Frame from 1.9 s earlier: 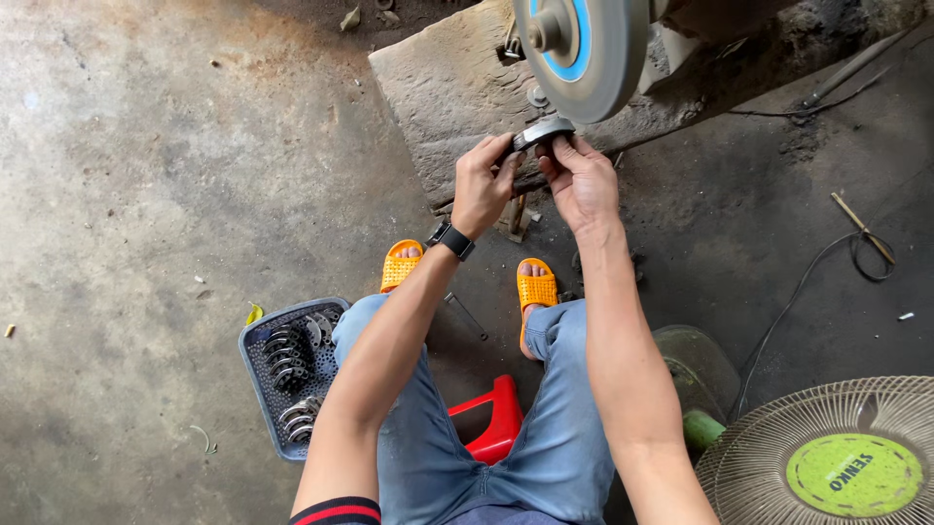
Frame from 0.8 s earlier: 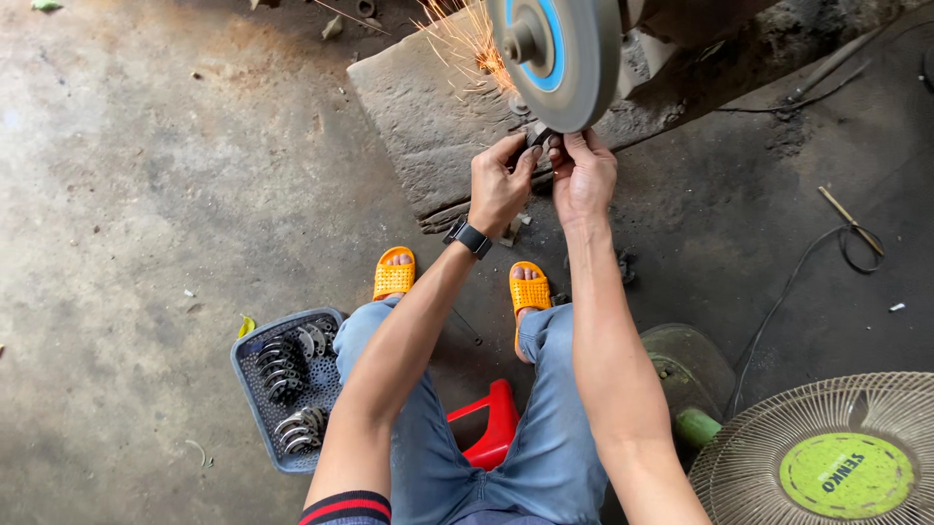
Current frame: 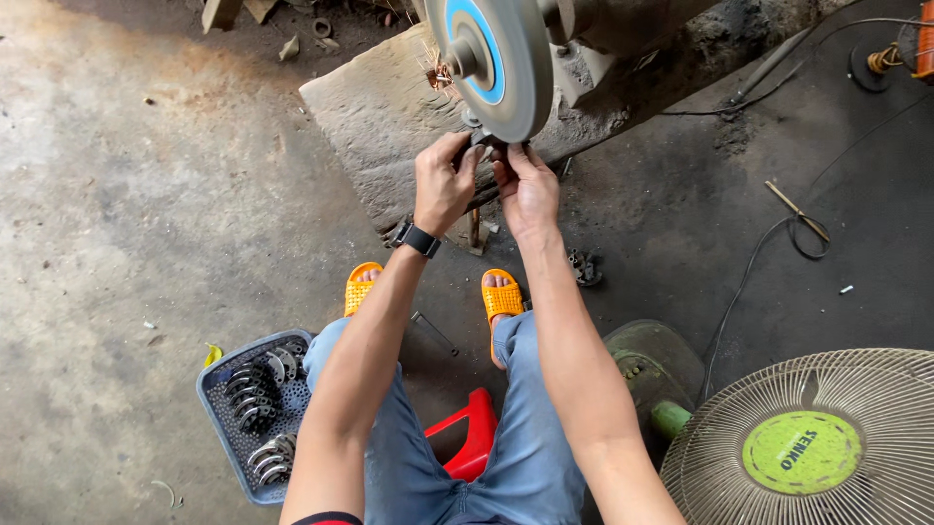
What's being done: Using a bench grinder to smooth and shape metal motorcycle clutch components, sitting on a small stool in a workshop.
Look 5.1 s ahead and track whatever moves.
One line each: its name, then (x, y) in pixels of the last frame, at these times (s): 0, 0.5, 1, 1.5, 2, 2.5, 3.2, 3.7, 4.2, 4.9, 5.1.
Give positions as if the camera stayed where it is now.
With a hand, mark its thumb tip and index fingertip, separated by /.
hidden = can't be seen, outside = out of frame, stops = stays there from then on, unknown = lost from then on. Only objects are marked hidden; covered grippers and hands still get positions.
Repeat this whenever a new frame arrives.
curved metal clutch shoe: (483, 136) (483, 136) (472, 132) (477, 140) (479, 135) (469, 133) (480, 138) (465, 134) (481, 144) (463, 134) (460, 141)
left hand: (481, 150)/(477, 146) (478, 149)/(475, 151) (464, 153)/(461, 151) (465, 162)/(463, 160) (471, 152)/(470, 152) (459, 155)/(454, 150) (470, 162)/(470, 159) (452, 165)/(451, 161) (476, 172)/(475, 166) (448, 161)/(448, 161) (446, 170)/(444, 167)
right hand: (513, 141)/(510, 143) (513, 143)/(507, 144) (496, 138)/(495, 134) (499, 147)/(497, 144) (506, 143)/(503, 142) (488, 140)/(485, 138) (498, 139)/(497, 138) (481, 142)/(478, 140) (504, 148)/(502, 149) (478, 144)/(476, 144) (473, 149)/(471, 147)

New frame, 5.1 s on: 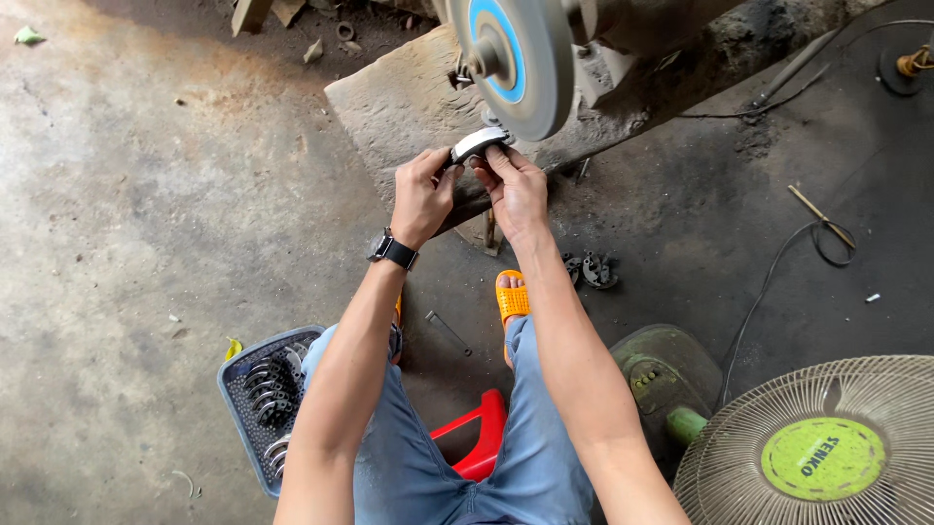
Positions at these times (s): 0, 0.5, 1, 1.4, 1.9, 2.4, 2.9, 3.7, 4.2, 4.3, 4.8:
curved metal clutch shoe: (477, 140) (485, 136) (484, 136) (465, 140) (487, 136) (469, 144) (532, 152) (508, 145) (488, 156) (491, 159) (518, 144)
left hand: (463, 168)/(460, 165) (472, 172)/(474, 165) (470, 168)/(474, 162) (448, 173)/(450, 165) (473, 172)/(476, 164) (451, 174)/(449, 167) (515, 172)/(514, 161) (497, 169)/(501, 164) (483, 191)/(488, 182) (477, 195)/(481, 179) (498, 158)/(504, 142)
right hand: (490, 148)/(487, 146) (500, 142)/(496, 144) (499, 142)/(497, 145) (477, 145)/(475, 146) (500, 141)/(498, 143) (482, 150)/(479, 149) (548, 165)/(545, 163) (529, 147)/(527, 151) (496, 149)/(497, 148) (500, 159)/(499, 154) (536, 147)/(535, 144)

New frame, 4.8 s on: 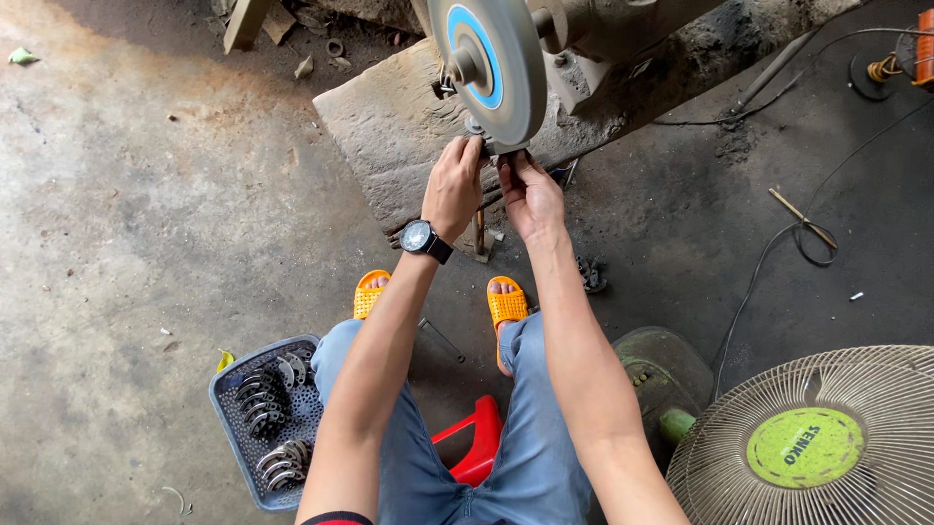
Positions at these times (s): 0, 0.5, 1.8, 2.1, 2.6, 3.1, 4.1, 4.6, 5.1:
curved metal clutch shoe: (499, 147) (488, 151) (430, 379) (426, 387) (326, 412) (277, 413) (272, 375) hidden hidden
left hand: (481, 160)/(485, 145) (478, 170)/(472, 153) (432, 443)/(423, 418) (427, 452)/(421, 425) (336, 468)/(314, 450) (288, 437)/(282, 445) (283, 388)/(283, 389) (417, 323)/(426, 311) (454, 334)/(456, 306)
right hand: (517, 150)/(516, 147) (508, 152)/(508, 149) (431, 377)/(430, 380) (425, 382)/(427, 389) (469, 337)/(462, 330) (525, 272)/(523, 273) (519, 266)/(516, 267) (599, 354)/(603, 357) (589, 308)/(598, 306)

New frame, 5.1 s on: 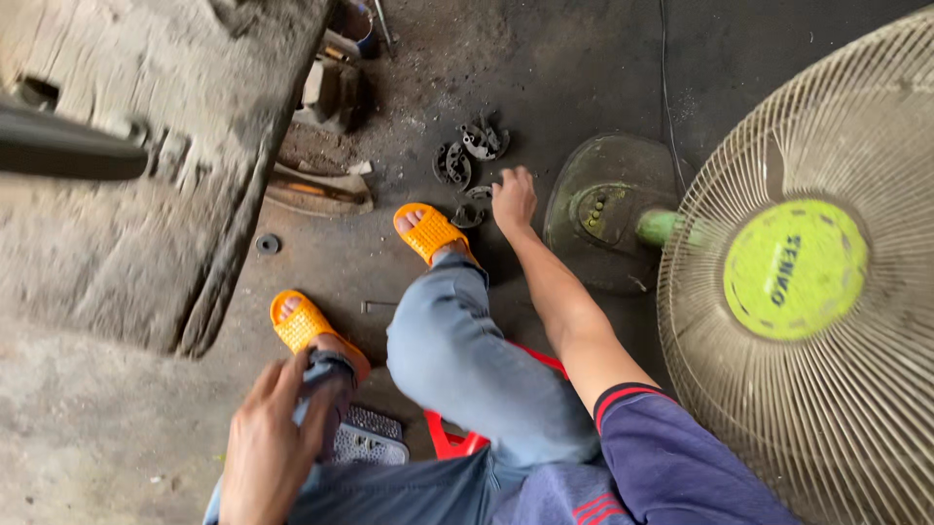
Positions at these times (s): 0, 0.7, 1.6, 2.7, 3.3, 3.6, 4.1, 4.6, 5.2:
curved metal clutch shoe: (480, 191) (462, 191) (222, 141) (192, 127) (200, 125) (193, 128) (186, 133) (190, 129) (157, 157)
left hand: (333, 396)/(316, 356) (338, 391)/(317, 359) (195, 259)/(159, 247) (128, 201)/(125, 204) (149, 199)/(139, 196) (143, 203)/(133, 200) (133, 219)/(128, 216) (140, 212)/(130, 209) (102, 263)/(88, 257)
right hand: (495, 185)/(503, 175) (466, 198)/(472, 215) (209, 195)/(204, 183) (187, 137)/(194, 128) (196, 134)/(202, 130) (182, 139)/(188, 137) (163, 150)/(164, 140) (169, 143)/(167, 130) (122, 201)/(123, 191)

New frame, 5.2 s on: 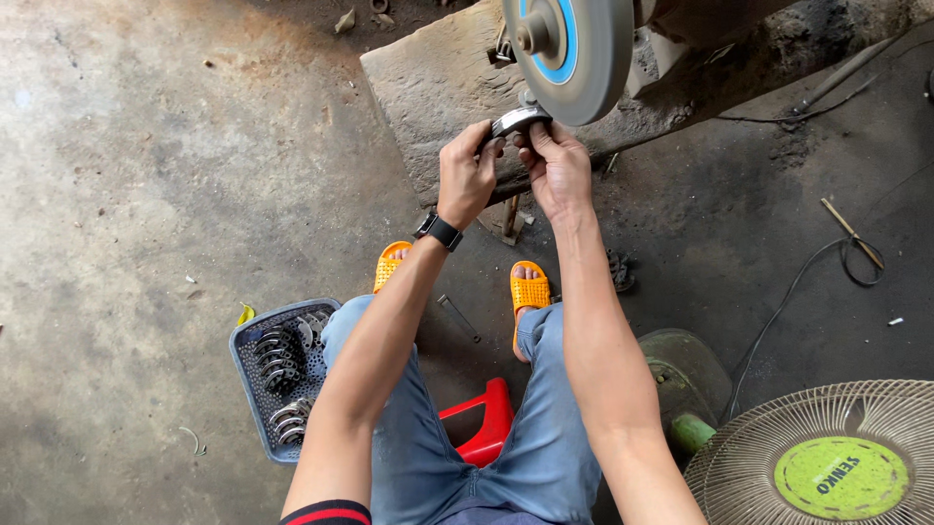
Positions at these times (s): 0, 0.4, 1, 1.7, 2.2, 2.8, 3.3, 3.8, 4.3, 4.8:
curved metal clutch shoe: (515, 120) (545, 125) (545, 122) (539, 120) (530, 126) (537, 123) (539, 120) (538, 120) (543, 123) (511, 127)
left hand: (503, 140)/(500, 132) (547, 137)/(546, 133) (551, 130)/(551, 128) (542, 132)/(537, 130) (517, 151)/(514, 133) (528, 148)/(524, 138) (534, 138)/(528, 134) (539, 134)/(532, 124) (550, 132)/(541, 124) (498, 151)/(489, 142)
right hand: (532, 125)/(530, 121) (578, 123)/(575, 122) (580, 120)/(578, 119) (568, 117)/(568, 116) (550, 134)/(548, 127) (559, 134)/(563, 131) (565, 124)/(563, 122) (567, 124)/(565, 122) (575, 123)/(574, 120) (524, 133)/(523, 129)

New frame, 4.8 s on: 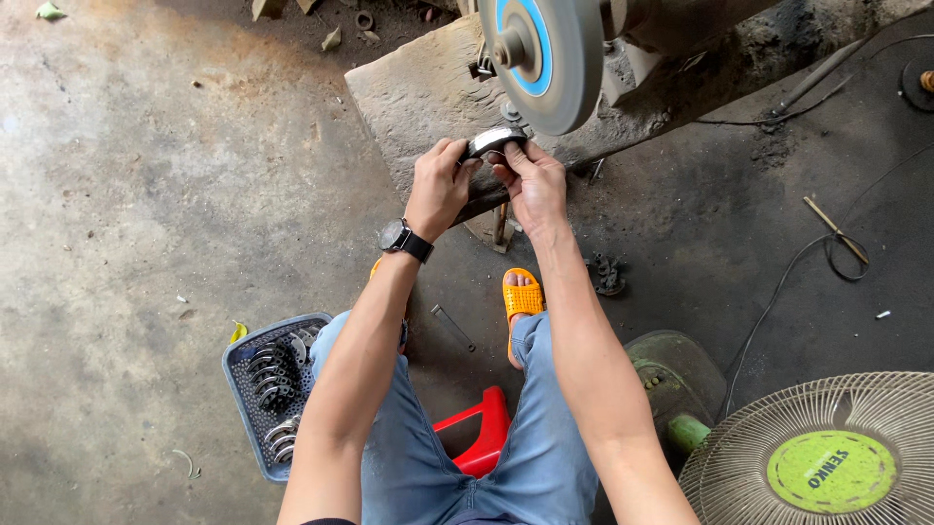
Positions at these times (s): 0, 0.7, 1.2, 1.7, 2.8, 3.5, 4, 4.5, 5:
left hand: (483, 163)/(473, 154) (500, 166)/(500, 162) (496, 163)/(495, 164) (474, 160)/(471, 159) (489, 165)/(490, 163) (472, 168)/(470, 165) (496, 165)/(496, 160) (491, 161)/(488, 160) (501, 156)/(495, 156)
right hand: (508, 144)/(507, 140) (522, 132)/(517, 137) (521, 134)/(518, 135) (501, 132)/(498, 128) (514, 135)/(512, 137) (499, 140)/(497, 140) (521, 136)/(517, 138) (518, 136)/(515, 140) (527, 135)/(524, 138)

